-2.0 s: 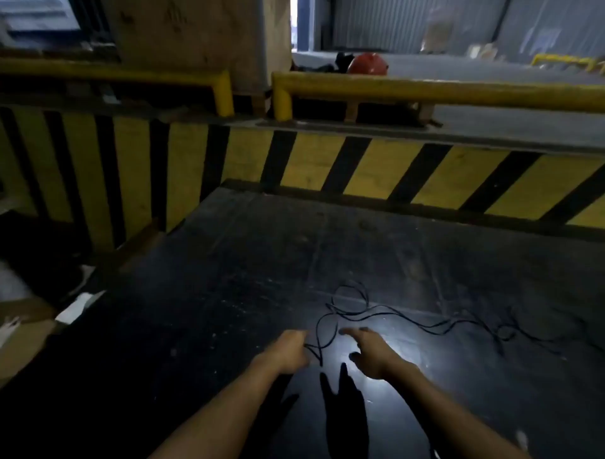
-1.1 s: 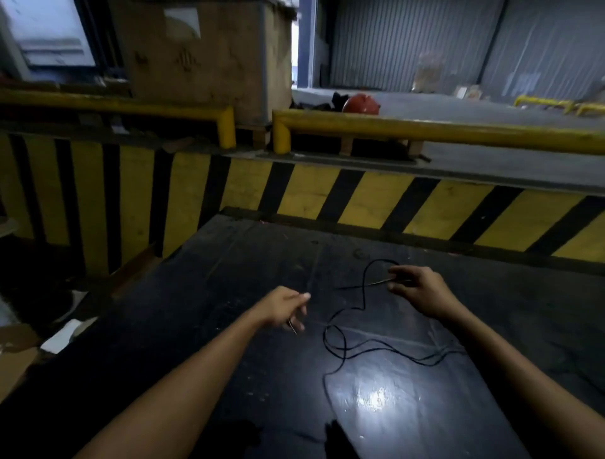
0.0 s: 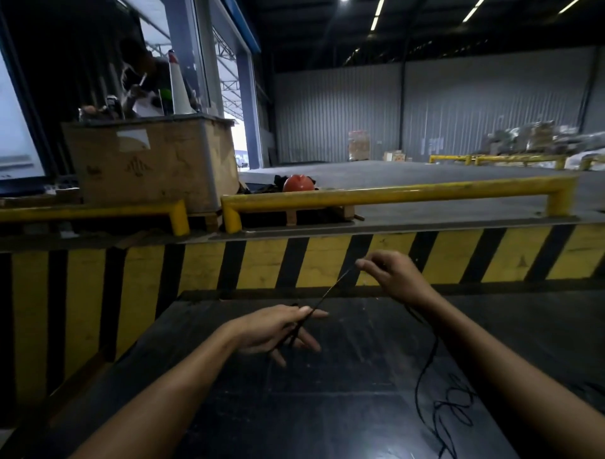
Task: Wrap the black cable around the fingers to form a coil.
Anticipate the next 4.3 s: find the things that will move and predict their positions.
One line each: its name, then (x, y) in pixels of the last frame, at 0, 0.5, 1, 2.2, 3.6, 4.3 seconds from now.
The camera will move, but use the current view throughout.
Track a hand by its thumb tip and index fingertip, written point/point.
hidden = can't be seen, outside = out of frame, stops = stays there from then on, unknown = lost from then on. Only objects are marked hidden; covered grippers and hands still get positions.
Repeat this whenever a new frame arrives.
black cable: (406, 341) (364, 351) (356, 305) (328, 296) (346, 257) (358, 297)
left hand: (310, 307)/(327, 311) (301, 244)/(310, 234) (344, 258)/(373, 253) (322, 247)/(334, 238) (339, 219)/(364, 209) (368, 264)/(397, 267)
right hand: (358, 261)/(357, 270) (333, 340)/(340, 358) (363, 277)/(352, 284) (345, 318)/(347, 329) (336, 331)/(334, 342) (395, 242)/(393, 249)

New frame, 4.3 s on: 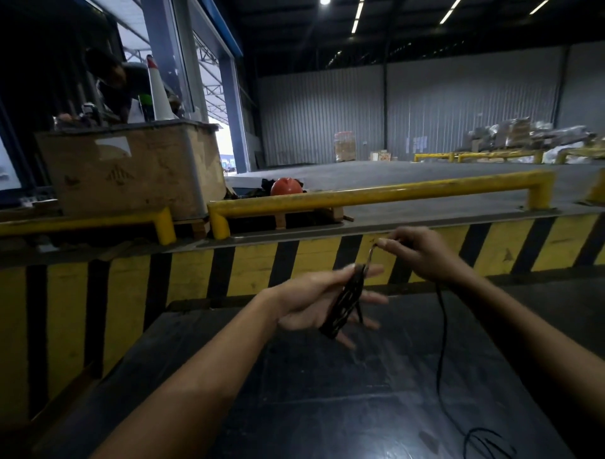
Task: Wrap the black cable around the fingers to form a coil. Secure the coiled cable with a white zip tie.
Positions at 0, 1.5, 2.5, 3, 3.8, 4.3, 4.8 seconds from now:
black cable: (347, 301) (307, 295) (335, 344) (327, 294) (343, 390) outside outside
left hand: (354, 267)/(384, 268) (318, 266)/(327, 276) (350, 311)/(365, 325) (327, 262)/(344, 262) (351, 316)/(352, 371) (395, 414)/(375, 448) outside
right hand: (381, 242)/(379, 249) (347, 270)/(355, 285) (360, 299)/(374, 296) (315, 378)/(329, 389) (371, 357)/(368, 374) outside/(388, 451) outside

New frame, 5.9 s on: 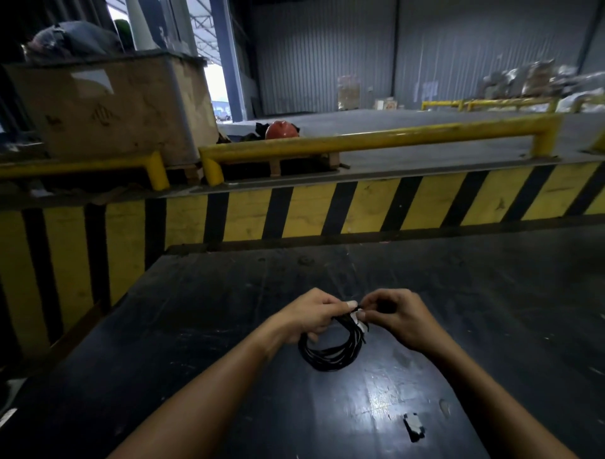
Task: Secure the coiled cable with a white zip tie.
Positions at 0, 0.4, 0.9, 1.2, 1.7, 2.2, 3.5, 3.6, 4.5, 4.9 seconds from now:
black cable: (330, 343) (319, 311) (320, 283) (321, 277) (331, 283) (331, 292) (334, 323) (339, 321) (318, 370) (327, 345)
cable tie with white tag: (359, 321) (341, 288) (359, 231) (333, 268) (333, 262) (346, 267) (345, 292) (355, 297) (333, 375) (339, 352)
cable tie with white tag: (414, 427) (414, 427) (414, 427) (414, 427) (414, 427) (414, 427) (414, 427) (414, 427) (405, 424) (357, 313)
left hand: (356, 304)/(350, 323) (340, 275)/(335, 291) (324, 242)/(325, 261) (315, 243)/(314, 256) (328, 247)/(334, 259) (340, 258)/(342, 256) (339, 278)/(341, 287) (343, 295)/(341, 294) (321, 353)/(324, 342) (346, 322)/(345, 325)
right hand: (358, 315)/(359, 311) (346, 281)/(341, 271) (371, 233)/(361, 239) (343, 259)/(338, 267) (343, 262)/(339, 266) (357, 264)/(354, 253) (353, 288)/(354, 295) (363, 295)/(362, 302) (398, 419)/(418, 439) (361, 315)/(364, 305)

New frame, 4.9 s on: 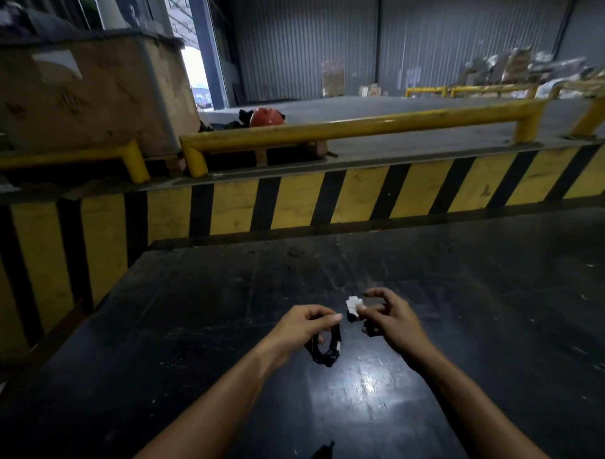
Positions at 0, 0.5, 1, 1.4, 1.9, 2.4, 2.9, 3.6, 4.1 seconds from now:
black cable: (324, 341) (334, 319) (330, 306) (293, 298) (331, 312) (344, 321) (349, 319) (343, 340) (344, 351)
cable tie with white tag: (337, 348) (353, 330) (351, 323) (307, 318) (348, 339) (368, 348) (374, 338) (373, 364) (359, 381)
cable tie with white tag: (354, 307) (343, 288) (358, 254) (343, 273) (336, 269) (335, 279) (334, 295) (334, 307) (348, 322)
left hand: (343, 317)/(342, 319) (344, 293)/(344, 303) (330, 294)/(336, 274) (292, 282)/(298, 264) (325, 297)/(327, 279) (332, 299)/(336, 289) (333, 296)/(340, 290) (332, 311)/(344, 307) (338, 318)/(342, 314)
right hand: (358, 308)/(361, 298) (351, 298)/(345, 288) (375, 248)/(370, 251) (352, 270)/(352, 268) (344, 268)/(344, 265) (345, 279)/(339, 274) (342, 287)/(336, 283) (340, 315)/(338, 310) (352, 344)/(349, 335)

